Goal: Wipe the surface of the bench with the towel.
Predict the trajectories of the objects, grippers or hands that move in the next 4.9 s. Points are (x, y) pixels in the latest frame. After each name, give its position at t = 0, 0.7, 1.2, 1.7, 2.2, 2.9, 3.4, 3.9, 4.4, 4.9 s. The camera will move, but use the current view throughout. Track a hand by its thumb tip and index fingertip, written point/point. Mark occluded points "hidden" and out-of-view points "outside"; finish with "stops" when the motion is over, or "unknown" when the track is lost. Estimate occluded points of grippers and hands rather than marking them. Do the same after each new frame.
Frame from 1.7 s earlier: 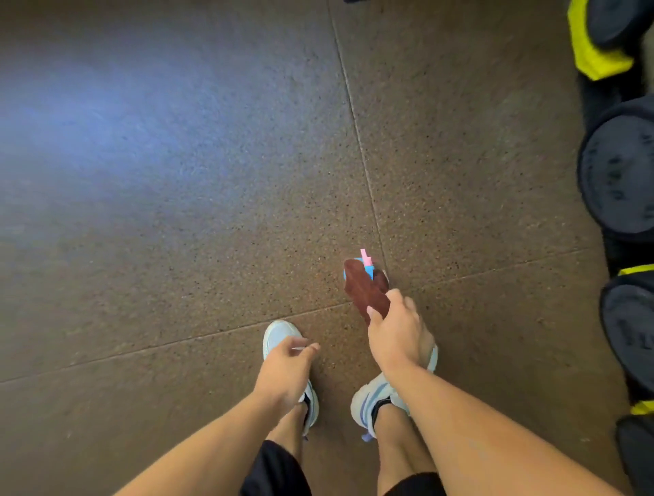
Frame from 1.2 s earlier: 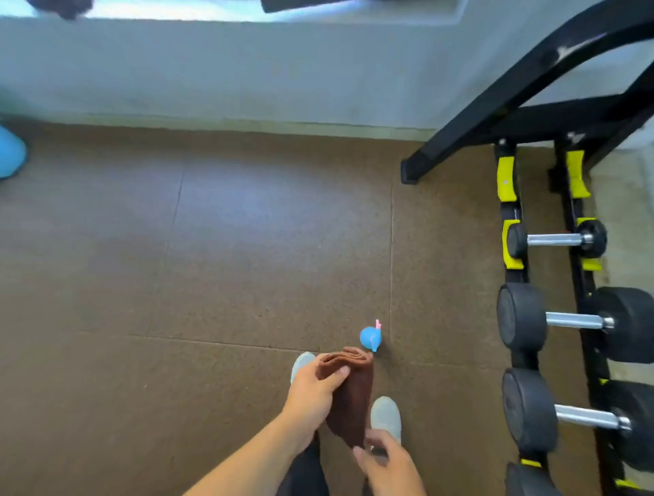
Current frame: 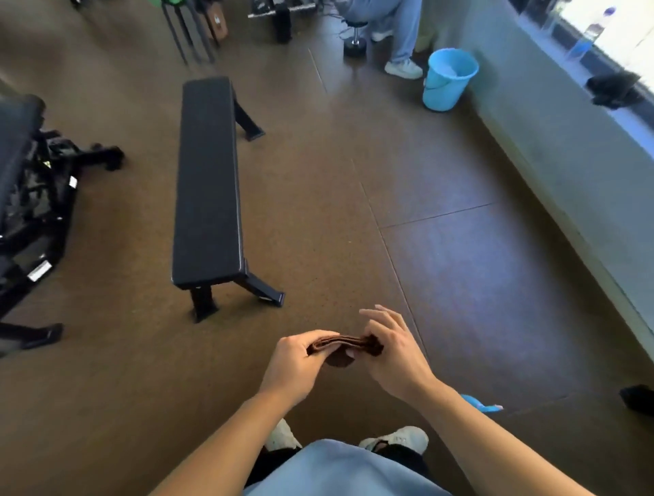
brown towel: (344, 348) (132, 227) (168, 212) (174, 225) (182, 247) (185, 250) (183, 238) (172, 262) (189, 264) (225, 224)
left hand: (335, 345)/(341, 333) (152, 270)/(209, 282) (151, 259)/(153, 260) (151, 242)/(153, 231) (159, 261)/(154, 262) (177, 268)/(170, 279) (177, 267)/(168, 285) (162, 285)/(166, 297) (212, 263)/(204, 279) (230, 243)/(199, 250)
right hand: (351, 351)/(362, 344) (151, 200)/(138, 196) (202, 176)/(191, 171) (215, 218)/(209, 214) (196, 255)/(198, 244) (197, 267)/(184, 262) (200, 251)/(183, 252) (186, 274)/(171, 276) (199, 272)/(182, 273) (239, 232)/(225, 232)

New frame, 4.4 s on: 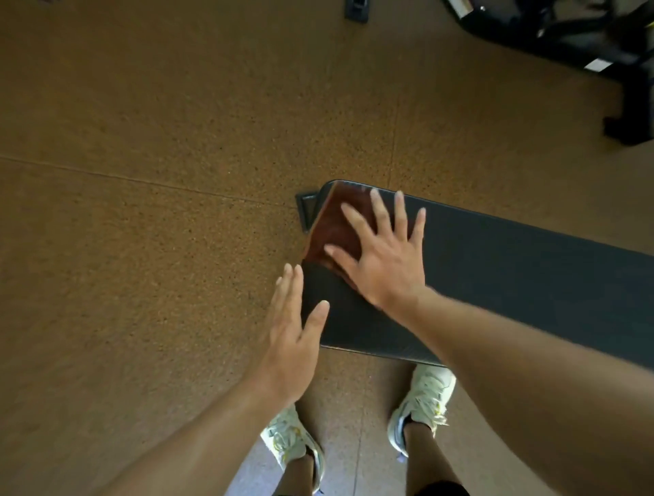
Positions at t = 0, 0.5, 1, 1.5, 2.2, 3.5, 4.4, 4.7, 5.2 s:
brown towel: (353, 233) (432, 341) (462, 317) (468, 275) (334, 258) (519, 248) (568, 345) (583, 272) (595, 360)
left hand: (324, 300)/(298, 259) (381, 339)/(383, 263) (392, 346)/(377, 259) (398, 341)/(382, 257) (343, 402)/(313, 346) (516, 364)/(501, 280) (504, 374)/(484, 284) (565, 365)/(546, 264) (571, 369)/(552, 266)
right hand: (331, 247)/(347, 206) (405, 364)/(419, 322) (435, 337)/(439, 290) (447, 295)/(447, 252) (315, 268)/(311, 229) (520, 226)/(525, 208) (558, 348)/(563, 315) (579, 264)/(579, 239) (590, 377)/(578, 341)

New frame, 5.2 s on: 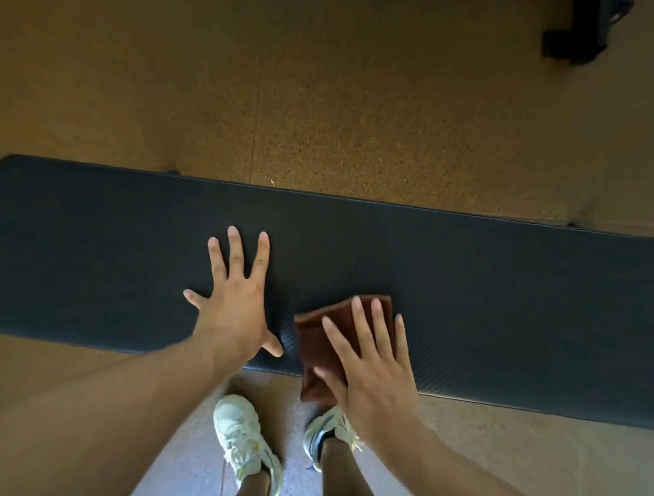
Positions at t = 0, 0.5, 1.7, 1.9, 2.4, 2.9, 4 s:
brown towel: (342, 345) (360, 356) (442, 343) (466, 327) (527, 389) (524, 301) (576, 408)
left hand: (287, 357)/(260, 233) (286, 356)/(261, 232) (312, 382)/(353, 254) (401, 366)/(432, 240) (463, 362)/(436, 229) (461, 360)/(439, 230) (501, 434)/(479, 348)
right hand: (325, 366)/(330, 322) (342, 362)/(365, 316) (409, 362)/(444, 313) (437, 325)/(462, 282) (522, 411)/(513, 367) (497, 327)/(514, 273) (554, 428)/(554, 380)

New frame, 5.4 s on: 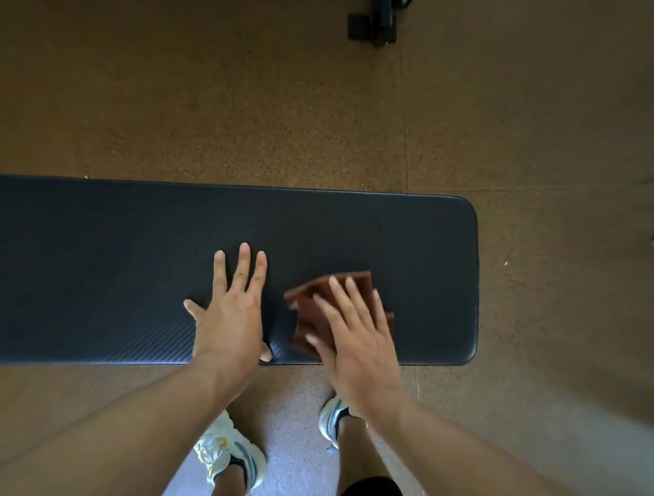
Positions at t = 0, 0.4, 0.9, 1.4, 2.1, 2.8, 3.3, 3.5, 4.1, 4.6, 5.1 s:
brown towel: (335, 315) (369, 271) (400, 200) (443, 253) (432, 415) (324, 404) (339, 367) (377, 349) (473, 324) (443, 295) (389, 266)
left hand: (275, 353)/(255, 250) (279, 361)/(255, 252) (353, 328)/(346, 216) (367, 331)/(365, 218) (369, 323)/(365, 219) (298, 352)/(320, 362) (321, 325)/(345, 324) (313, 307)/(333, 304) (348, 295)/(351, 272) (333, 280)/(333, 259) (302, 320)/(283, 259)
right hand: (312, 333)/(318, 296) (346, 284)/(362, 252) (380, 194)/(397, 170) (419, 252)/(434, 227) (434, 380)/(434, 379) (366, 351)/(301, 354) (359, 368)/(358, 335) (444, 363)/(440, 341) (610, 325)/(618, 310) (376, 336)/(366, 297) (355, 240)/(411, 212)

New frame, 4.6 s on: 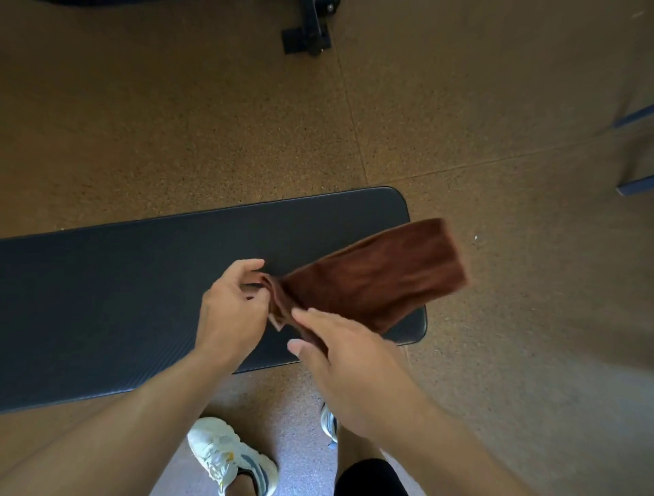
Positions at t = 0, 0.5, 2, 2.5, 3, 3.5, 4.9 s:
brown towel: (368, 281) (331, 263) (278, 263) (377, 311) (128, 322) outside (64, 325)
left hand: (271, 285)/(269, 267) (257, 327)/(231, 274) (225, 333)/(211, 249) (259, 356)/(246, 251) (35, 340)/(14, 280) outside outside
right hand: (299, 329)/(294, 296) (294, 245)/(343, 209) (273, 236)/(283, 203) (390, 294)/(419, 275) (109, 325)/(128, 287) outside (44, 318)/(69, 285)

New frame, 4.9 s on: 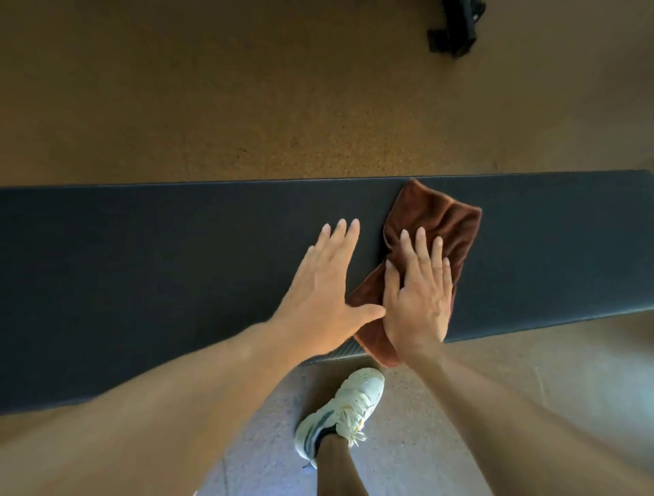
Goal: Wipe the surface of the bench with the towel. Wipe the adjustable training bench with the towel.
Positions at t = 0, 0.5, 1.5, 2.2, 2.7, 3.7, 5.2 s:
brown towel: (415, 268) (9, 281) (391, 255) (206, 265) outside outside hidden
left hand: (387, 306)/(360, 213) outside (189, 340)/(130, 212) (173, 332)/(121, 213) outside outside unknown
right hand: (395, 260)/(408, 230) outside (379, 237)/(390, 205) (177, 247)/(196, 207) outside outside unknown

